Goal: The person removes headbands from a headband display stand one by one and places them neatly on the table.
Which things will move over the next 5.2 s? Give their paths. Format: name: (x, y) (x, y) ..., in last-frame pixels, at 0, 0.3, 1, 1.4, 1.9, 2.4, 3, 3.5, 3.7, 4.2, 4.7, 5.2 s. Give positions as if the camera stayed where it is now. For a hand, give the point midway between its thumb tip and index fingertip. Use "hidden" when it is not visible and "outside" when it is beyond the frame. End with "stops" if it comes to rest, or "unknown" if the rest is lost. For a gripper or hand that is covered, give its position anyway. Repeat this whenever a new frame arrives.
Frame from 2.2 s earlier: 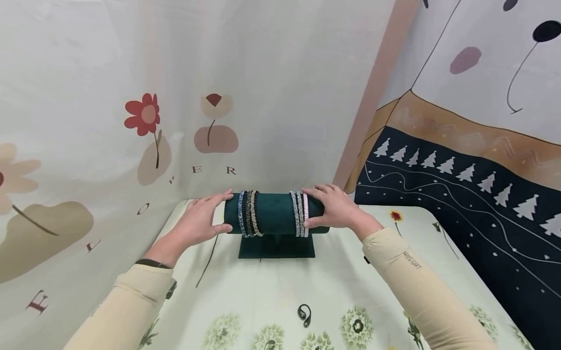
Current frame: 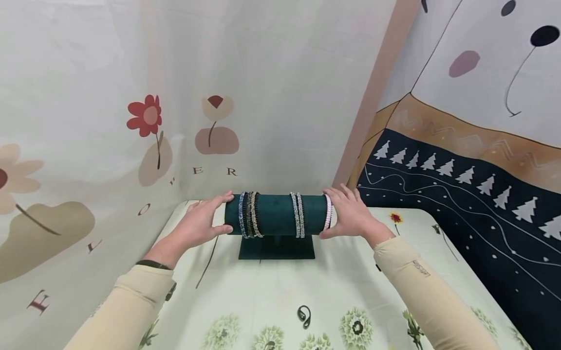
pink headband: (329, 213) (339, 215) (377, 239) (354, 239) (342, 250) (344, 251) (350, 255) stops
silver rhinestone headband: (301, 215) (301, 215) (301, 215) (301, 215) (301, 215) (301, 215) (301, 215) (301, 215) (301, 216) (305, 216) (317, 214) (319, 214)
right hand: (314, 213) (324, 216) (366, 238) (345, 235) (334, 247) (335, 242) (339, 214) (301, 201) (289, 211) (294, 211) (306, 210) (307, 213)

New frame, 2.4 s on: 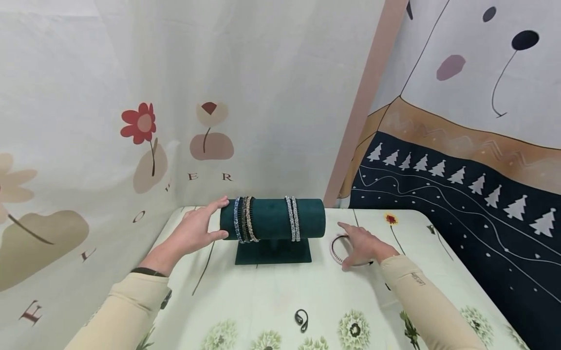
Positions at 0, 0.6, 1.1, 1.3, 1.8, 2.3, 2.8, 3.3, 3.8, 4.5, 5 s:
silver rhinestone headband: (295, 219) (295, 219) (295, 219) (296, 219) (300, 219) (312, 217) (315, 216) (309, 217) (311, 216) (334, 216) (376, 221)
right hand: (331, 245) (335, 216) (296, 204) (284, 215) (288, 214) (301, 213) (302, 215) (300, 216) (299, 217) (319, 215) (375, 213)

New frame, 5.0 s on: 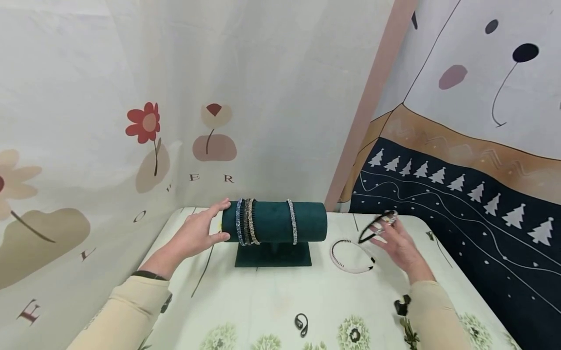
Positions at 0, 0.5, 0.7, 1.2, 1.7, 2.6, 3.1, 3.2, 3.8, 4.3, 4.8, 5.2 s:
silver rhinestone headband: (377, 226) (398, 246) (389, 249) (380, 252) (382, 251) (382, 250) (388, 255) (392, 251) stops
right hand: (376, 218) (396, 248) (390, 252) (376, 254) (375, 253) (364, 250) (366, 245) (368, 240) (364, 224) (339, 204) (283, 218) (281, 219)

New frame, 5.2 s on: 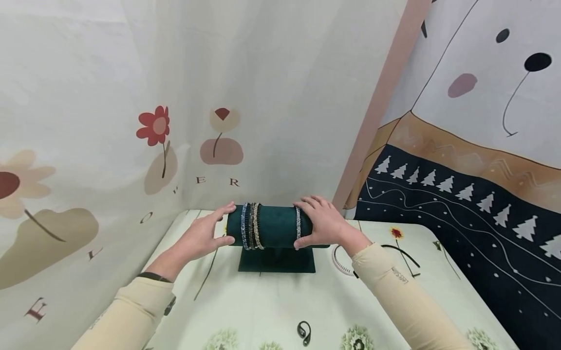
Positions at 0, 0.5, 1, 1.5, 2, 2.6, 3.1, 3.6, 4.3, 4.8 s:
silver rhinestone headband: (298, 225) (299, 225) (321, 224) (321, 224) (329, 223) (344, 226) (386, 225) (430, 249) (424, 260) (424, 259)
right hand: (286, 224) (286, 224) (307, 225) (308, 225) (313, 223) (329, 224) (391, 217) (425, 250) (429, 253) (421, 272)

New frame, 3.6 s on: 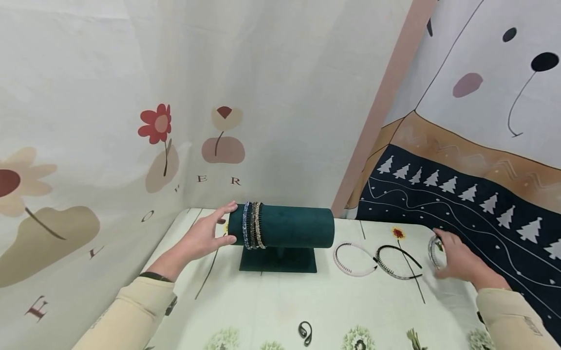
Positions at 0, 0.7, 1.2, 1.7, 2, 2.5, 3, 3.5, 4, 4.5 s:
silver rhinestone headband: (434, 251) (428, 261) (429, 261) (441, 266) stops
gold rhinestone headband: (258, 225) (258, 225) (258, 225) (258, 225) (258, 225) (258, 225) (258, 224) (261, 223) (271, 223) (310, 223)
right hand: (427, 251) (431, 254) (423, 273) unknown

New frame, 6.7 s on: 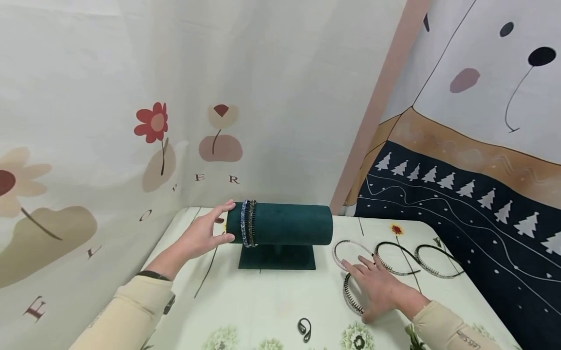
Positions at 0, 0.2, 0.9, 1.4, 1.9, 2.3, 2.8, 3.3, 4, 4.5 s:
dark rhinestone headband: (251, 223) (251, 223) (251, 223) (257, 223) (306, 222) (314, 221) (317, 222) (344, 227) (407, 275) (401, 295)
right hand: (345, 291) (344, 286) (252, 216) (246, 219) (293, 220) (302, 220) (306, 222) (334, 225) (399, 276) (394, 284)

